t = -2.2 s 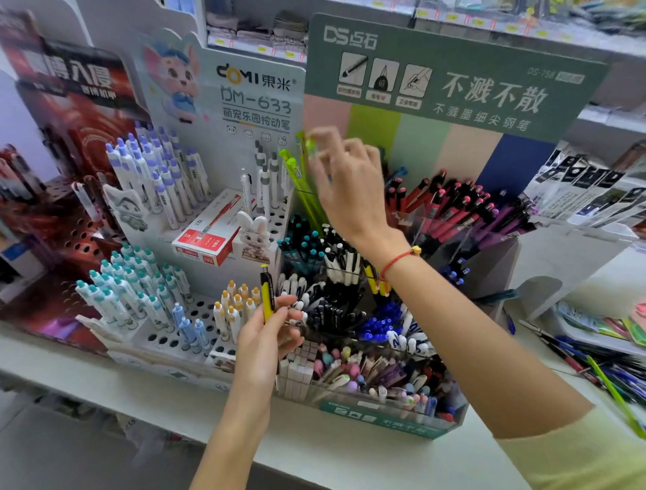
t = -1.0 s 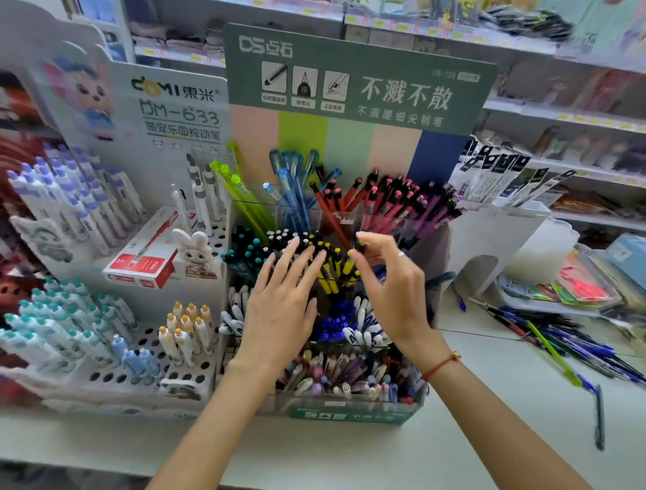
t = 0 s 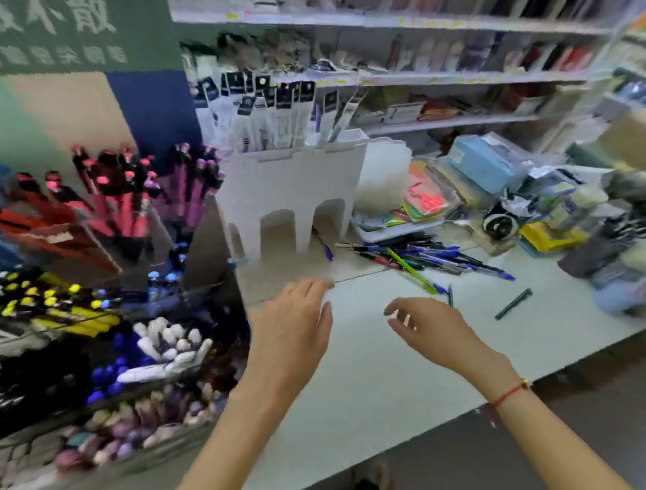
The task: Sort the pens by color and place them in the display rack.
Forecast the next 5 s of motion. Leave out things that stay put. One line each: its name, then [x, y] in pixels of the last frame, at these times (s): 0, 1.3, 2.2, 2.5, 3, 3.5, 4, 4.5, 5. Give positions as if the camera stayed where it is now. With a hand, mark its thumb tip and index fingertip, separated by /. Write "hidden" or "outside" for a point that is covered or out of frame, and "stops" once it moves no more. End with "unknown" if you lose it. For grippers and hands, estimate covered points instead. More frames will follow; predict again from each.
lime green pen: [412, 271] [412, 271] [412, 271] [412, 271] [416, 287] [433, 294] [423, 294] [411, 286] [394, 319]
blue ballpoint pen: [323, 245] [352, 287] [425, 294] [425, 293] [416, 293] [428, 300] [423, 299] [407, 297] [378, 319]
dark teal capped pen: [514, 303] [514, 303] [491, 321] [436, 299] [429, 297] [441, 304] [432, 304] [421, 317] [404, 340]
pink and black pen: [380, 260] [380, 260] [380, 260] [384, 267] [392, 280] [420, 286] [430, 289] [421, 287] [397, 310]
slim black pen: hidden [412, 283] [412, 283] [412, 283] [425, 288] [438, 293] [435, 296] hidden hidden
blue ballpoint pen: hidden [418, 280] [418, 280] [418, 280] [412, 285] [434, 282] [425, 291] [414, 297] [395, 307]
left hand: [328, 297]/[332, 277] [347, 295]/[344, 289] [424, 290]/[426, 289] [403, 271]/[406, 258] [376, 279]/[379, 274] [409, 282]/[413, 278] [391, 289]/[397, 276] [411, 298]/[408, 320] [386, 300]/[401, 307]
right hand: [389, 316]/[383, 312] [421, 296]/[425, 273] [499, 319]/[487, 316] [440, 307]/[439, 281] [434, 301]/[427, 280] [448, 308]/[450, 278] [441, 307]/[435, 283] [426, 303]/[427, 292] [407, 332]/[390, 300]

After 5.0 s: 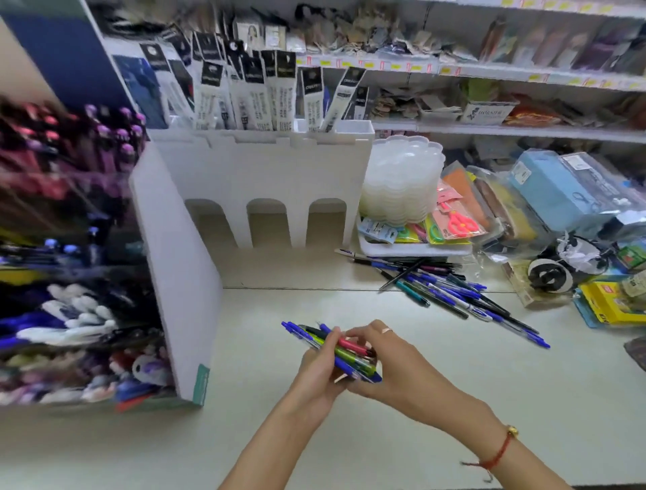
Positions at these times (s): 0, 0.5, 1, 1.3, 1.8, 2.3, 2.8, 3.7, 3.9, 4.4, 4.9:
lime green pen: [343, 356] [206, 367] outside outside outside outside outside stops
blue ballpoint pen: [321, 350] [174, 394] outside outside outside outside outside outside outside outside outside
dark teal capped pen: [314, 393] [155, 464] outside outside outside outside outside outside outside outside outside
pink and black pen: [348, 346] [218, 390] outside outside outside outside outside outside outside outside outside
blue ballpoint pen: [346, 342] [256, 360] outside outside outside outside outside [59, 296] [62, 300] hidden hidden
left hand: [341, 330]/[359, 344] [192, 343]/[224, 344] outside outside outside outside outside outside outside outside outside
right hand: [344, 378]/[338, 332] [177, 443]/[202, 389] outside outside outside outside outside outside outside outside outside

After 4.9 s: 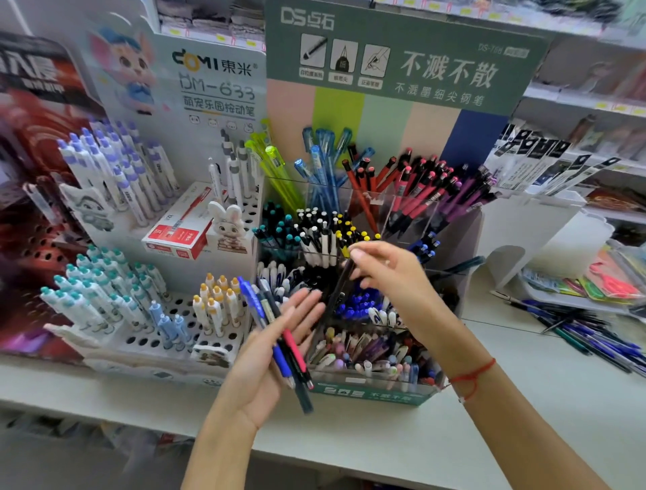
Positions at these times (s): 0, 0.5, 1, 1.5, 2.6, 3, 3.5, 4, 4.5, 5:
blue ballpoint pen: [268, 334] [252, 330] [249, 332] [243, 347] [304, 329] [329, 327] [342, 319] [333, 288] [337, 290] [349, 289]
dark teal capped pen: [293, 369] [291, 349] [289, 341] [278, 358] [504, 317] [470, 262] [462, 265] stops
pink and black pen: [292, 346] [283, 331] [275, 324] [270, 343] [337, 323] [357, 323] [370, 309] [491, 189] [423, 185] [420, 183]
slim black pen: [337, 293] [313, 292] [287, 318] [361, 264] hidden hidden hidden hidden hidden hidden
left hand: [295, 309]/[312, 290] [259, 296]/[278, 279] [253, 301]/[265, 277] [254, 313]/[267, 295] [318, 302]/[330, 286] [344, 300]/[358, 286] [349, 286]/[365, 272] [350, 262]/[370, 271] [334, 267]/[354, 276] [352, 275]/[367, 279]
right hand: [352, 252]/[343, 249] [370, 297]/[367, 294] [330, 341]/[332, 340] [360, 266]/[361, 253] [538, 316]/[560, 301] [489, 250]/[505, 243] [404, 308]/[399, 304] [523, 179]/[515, 181] [416, 151]/[433, 151] [420, 172]/[426, 154]

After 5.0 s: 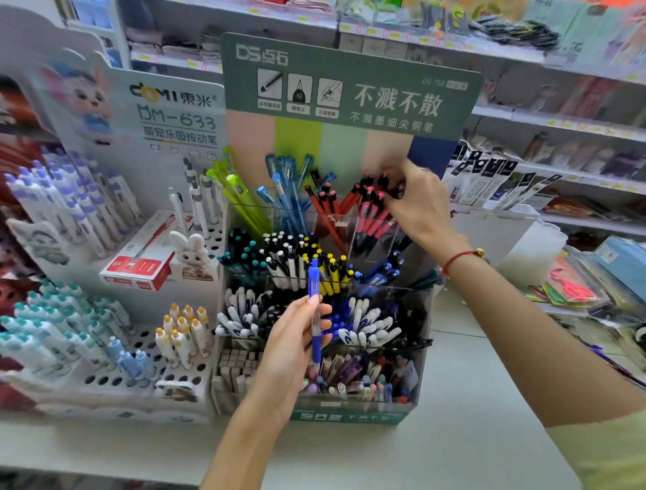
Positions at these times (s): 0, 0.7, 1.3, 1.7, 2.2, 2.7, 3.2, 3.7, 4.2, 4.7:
blue ballpoint pen: [315, 313] [275, 288] [346, 297] hidden hidden hidden hidden hidden hidden hidden
teal retractable pen: [538, 343] [538, 343] [538, 343] [538, 343] [538, 343] [538, 343] [538, 343] [541, 360] [543, 378] [548, 365]
bunch of black, white and blue pens: hidden hidden hidden hidden hidden hidden hidden hidden [523, 356] [512, 349]
pile of assorted pens: [585, 353] [585, 353] [585, 353] [585, 353] [585, 353] [585, 353] [633, 324] [616, 343] [593, 362] [569, 368]
left hand: [316, 299]/[332, 302] [276, 301]/[279, 290] [287, 326]/[291, 302] [288, 336]/[291, 300] [370, 328]/[376, 311] [529, 339]/[529, 326] [515, 333]/[473, 301] [541, 354]/[496, 334] [524, 359]/[515, 338] [508, 353]/[494, 344]
right hand: [381, 193]/[386, 177] [370, 215]/[361, 201] [342, 288]/[350, 277] [327, 318]/[324, 304] [424, 334]/[418, 325] [593, 395]/[587, 380] [526, 339]/[541, 317] [529, 376]/[535, 348] [568, 392]/[567, 378] [566, 374]/[564, 366]

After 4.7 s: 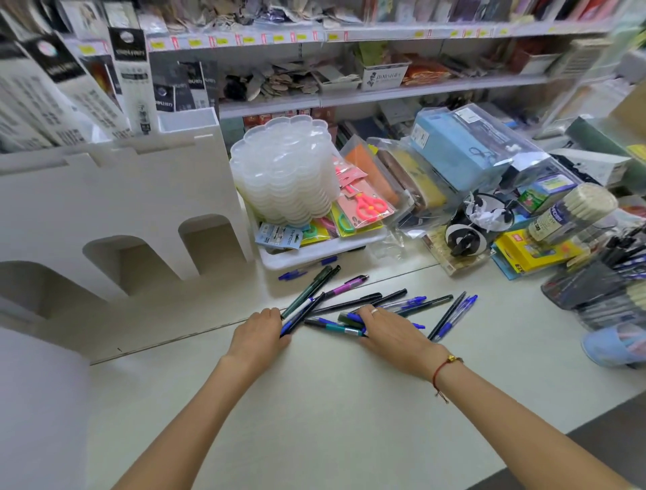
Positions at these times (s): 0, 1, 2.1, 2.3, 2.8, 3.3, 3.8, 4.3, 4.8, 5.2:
teal retractable pen: [336, 326] [327, 291] outside hidden hidden hidden outside hidden hidden hidden
dark olive green pen: [350, 319] hidden outside hidden hidden hidden hidden hidden hidden hidden
bunch of blue ballpoint pens: [378, 321] [324, 358] outside hidden hidden hidden hidden hidden hidden outside
bunch of black, white and blue pens: [297, 318] [272, 376] outside hidden hidden hidden hidden hidden hidden hidden
white pen with blue markings: hidden [311, 384] outside hidden hidden hidden hidden hidden hidden hidden
left hand: [289, 328]/[276, 318] [287, 357]/[290, 376] unknown
right hand: [356, 330]/[358, 317] [317, 298]/[310, 317] outside unknown

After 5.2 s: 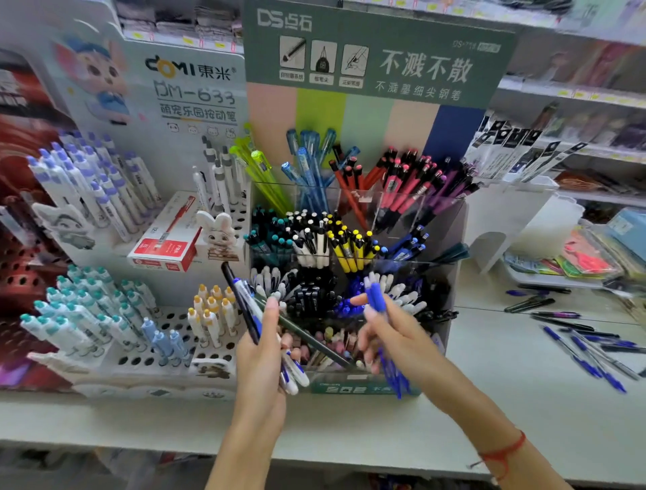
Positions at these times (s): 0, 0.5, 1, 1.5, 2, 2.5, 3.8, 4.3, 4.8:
dark olive green pen: [303, 334] [307, 342] [309, 342] [307, 336] [314, 336] [309, 334] [514, 229] [449, 254] [448, 254]
bunch of blue ballpoint pens: [387, 338] [368, 285] [355, 294] [358, 292] [361, 289] [356, 296] stops
bunch of black, white and blue pens: [262, 325] [263, 326] [264, 327] [263, 326] [269, 326] [266, 329] [335, 292] [335, 311] [295, 308]
white pen with blue markings: [275, 335] [276, 336] [277, 335] [276, 335] [281, 333] [277, 335] [347, 308] [348, 323] [307, 295]
left hand: [274, 298]/[284, 313] [275, 300]/[280, 315] [277, 300]/[283, 314] [277, 297]/[279, 312] [281, 297]/[286, 307] [273, 295]/[282, 302] [343, 272]/[360, 281] [346, 293]/[359, 292] [298, 286]/[320, 271]
right hand: [361, 307]/[344, 302] [370, 287]/[363, 287] [361, 298]/[349, 278] [348, 276]/[344, 256] [349, 273]/[354, 266] [348, 275]/[345, 268] [487, 230]/[505, 224] [446, 248]/[448, 237] [339, 328]/[339, 330]

